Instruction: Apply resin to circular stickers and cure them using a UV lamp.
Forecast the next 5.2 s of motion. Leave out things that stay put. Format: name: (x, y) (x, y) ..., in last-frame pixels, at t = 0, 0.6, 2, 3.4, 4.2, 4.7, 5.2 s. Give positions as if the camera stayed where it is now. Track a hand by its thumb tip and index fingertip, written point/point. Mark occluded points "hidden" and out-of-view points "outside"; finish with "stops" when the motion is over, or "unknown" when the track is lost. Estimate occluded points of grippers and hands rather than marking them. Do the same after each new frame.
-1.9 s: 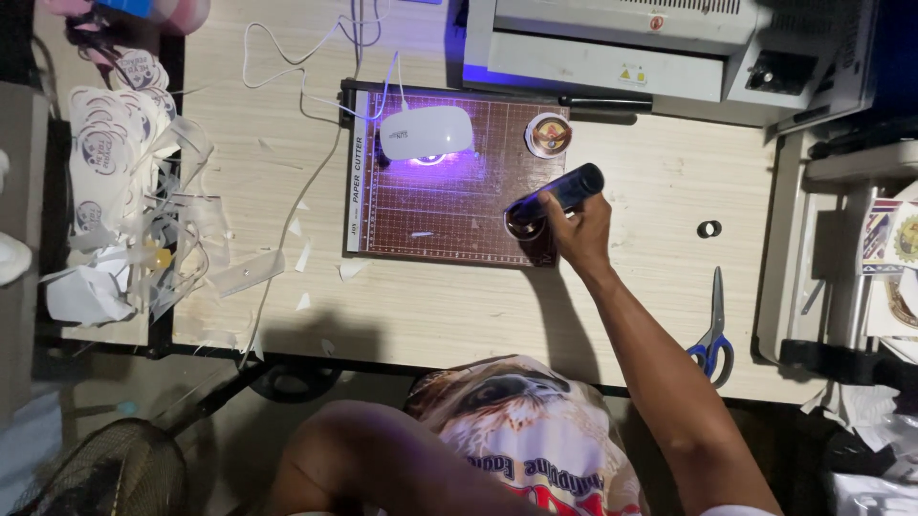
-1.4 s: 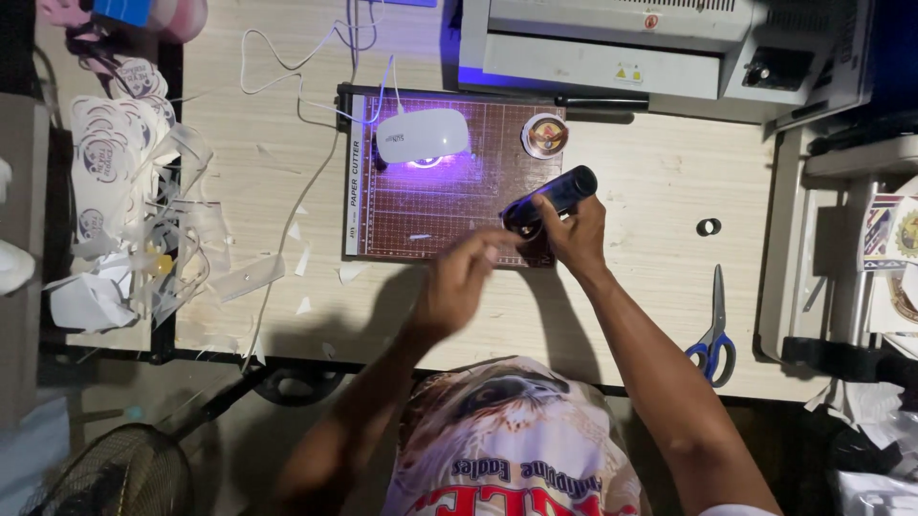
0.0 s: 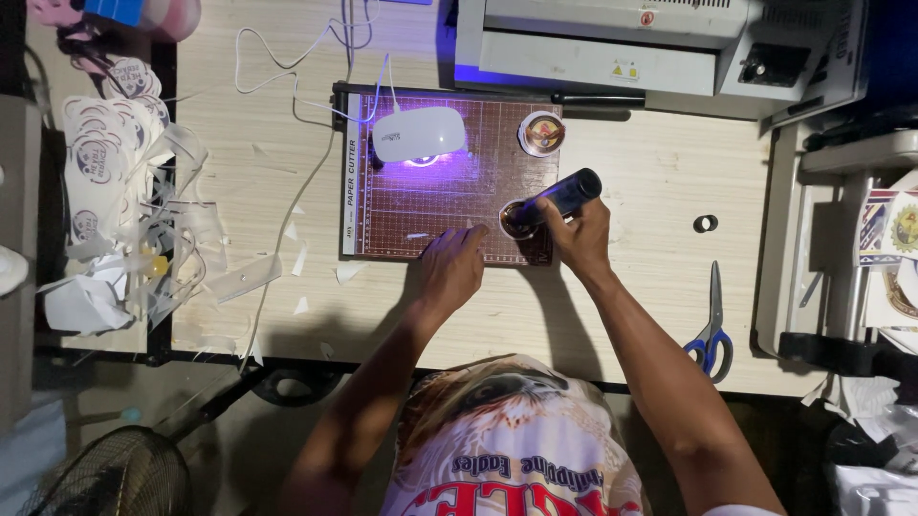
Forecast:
dark blue resin bottle: (559, 199) (565, 204) (565, 184) (585, 192) (581, 199) (583, 191) (581, 189)
right hand: (539, 200)/(549, 202) (548, 204)/(557, 209) (547, 185)/(562, 188) (568, 192)/(581, 195) (562, 201)/(573, 205) (565, 191)/(579, 194) (562, 190)/(575, 193)

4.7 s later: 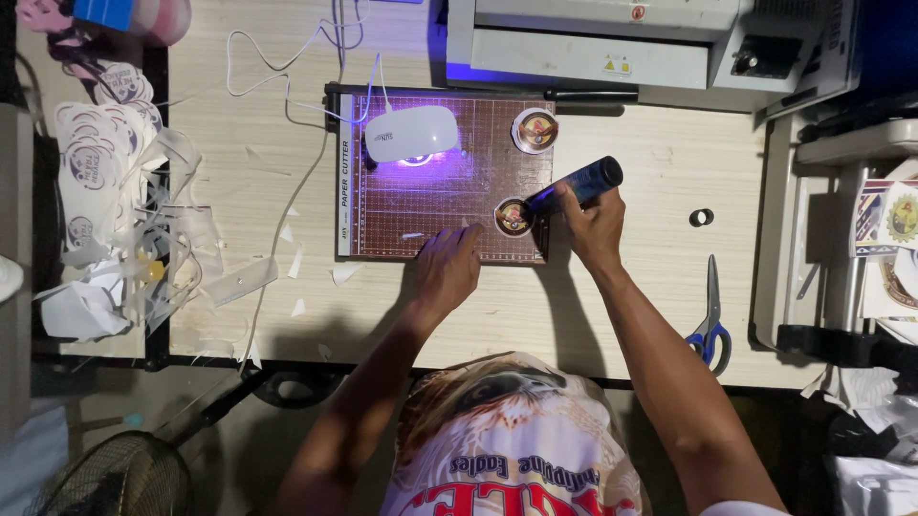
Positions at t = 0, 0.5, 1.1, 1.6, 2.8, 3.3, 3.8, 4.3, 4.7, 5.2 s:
dark blue resin bottle: (578, 186) (575, 185) (571, 184) (568, 189) (565, 191) (563, 183) (561, 185) stops
right hand: (560, 186)/(573, 189) (557, 186)/(570, 188) (553, 184)/(567, 186) (547, 192)/(562, 195) (545, 191)/(559, 192) (544, 183)/(559, 186) (541, 185)/(556, 189) stops

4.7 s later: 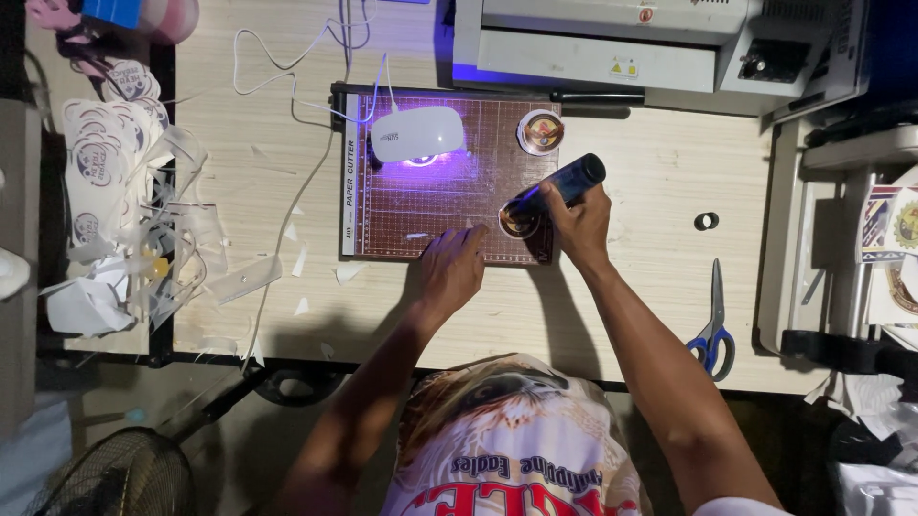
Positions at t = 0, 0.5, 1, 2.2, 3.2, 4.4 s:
dark blue resin bottle: (562, 186) (560, 190) (556, 184) (556, 196) (600, 198) (593, 195)
right hand: (544, 185)/(557, 186) (541, 190)/(555, 191) (538, 183)/(552, 183) (536, 197)/(552, 199) (593, 187)/(599, 195) (582, 189)/(591, 193)

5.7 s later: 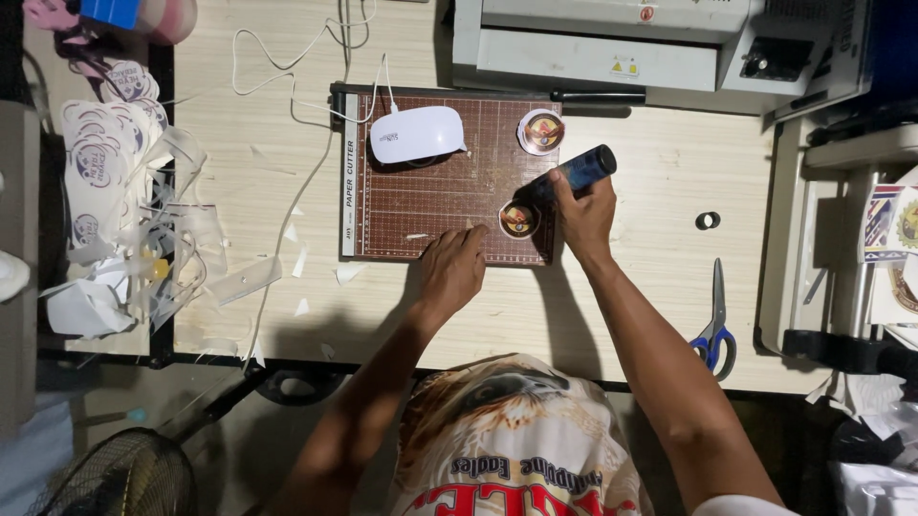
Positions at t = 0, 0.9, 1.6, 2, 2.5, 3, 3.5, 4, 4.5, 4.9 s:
dark blue resin bottle: (572, 175) (557, 181) (557, 182) (563, 178) (554, 186) (554, 191) (557, 196) (572, 199) (596, 210) (599, 222)
left hand: (480, 254)/(482, 227) (472, 257)/(471, 248) (473, 257)/(472, 247) (474, 257)/(471, 248) (473, 256)/(472, 247) (474, 257)/(473, 247) (474, 258)/(473, 247) (473, 255)/(473, 246) (470, 247)/(466, 233) (491, 236)/(481, 228)
right hand: (554, 174)/(567, 176) (540, 180)/(555, 181) (539, 180)/(554, 185) (545, 177)/(558, 180) (536, 185)/(551, 189) (537, 190)/(552, 192) (538, 194)/(553, 199) (554, 199)/(566, 205) (604, 194)/(596, 209) (619, 207)/(591, 223)

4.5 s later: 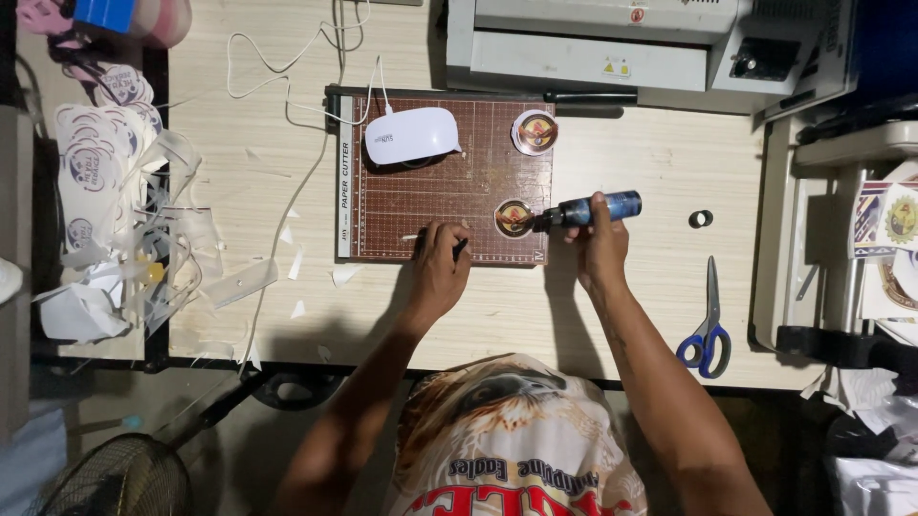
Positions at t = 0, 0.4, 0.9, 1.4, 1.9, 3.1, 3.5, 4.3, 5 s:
dark blue resin bottle: (591, 211) (595, 222) (584, 230) (575, 239) (576, 249) (603, 207) (603, 189) stops
left hand: (466, 249)/(462, 235) (487, 238)/(477, 230) (515, 232)/(509, 222) (537, 246)/(530, 236) (580, 280)/(577, 241) (508, 301)/(505, 290) (490, 287)/(486, 277) (453, 257)/(448, 244) (438, 198)/(408, 164)
right hand: (599, 195)/(591, 210) (614, 207)/(586, 223) (598, 215)/(572, 226) (589, 227)/(563, 240) (595, 231)/(570, 247) (623, 189)/(595, 194) (628, 171)/(596, 185) (625, 217)/(599, 234) (561, 228)/(554, 238)

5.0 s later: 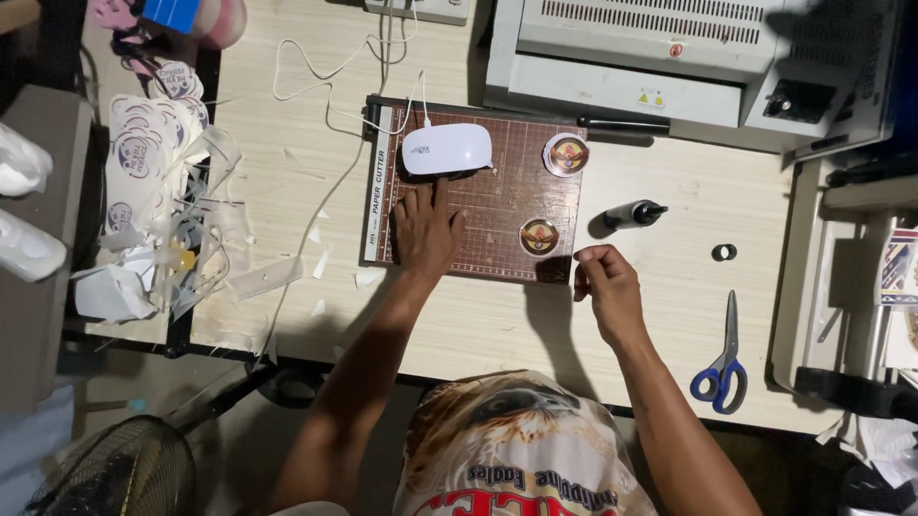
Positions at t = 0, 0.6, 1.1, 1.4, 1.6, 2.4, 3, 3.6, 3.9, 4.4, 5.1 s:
left hand: (465, 212)/(440, 177) (466, 211)/(440, 177) (466, 210)/(442, 176) (465, 210)/(442, 176) (466, 210)/(441, 175) (465, 210)/(442, 176) (468, 220)/(444, 186) (469, 240)/(447, 201) (474, 225)/(451, 186) (474, 225)/(452, 186) (470, 211)/(433, 182)

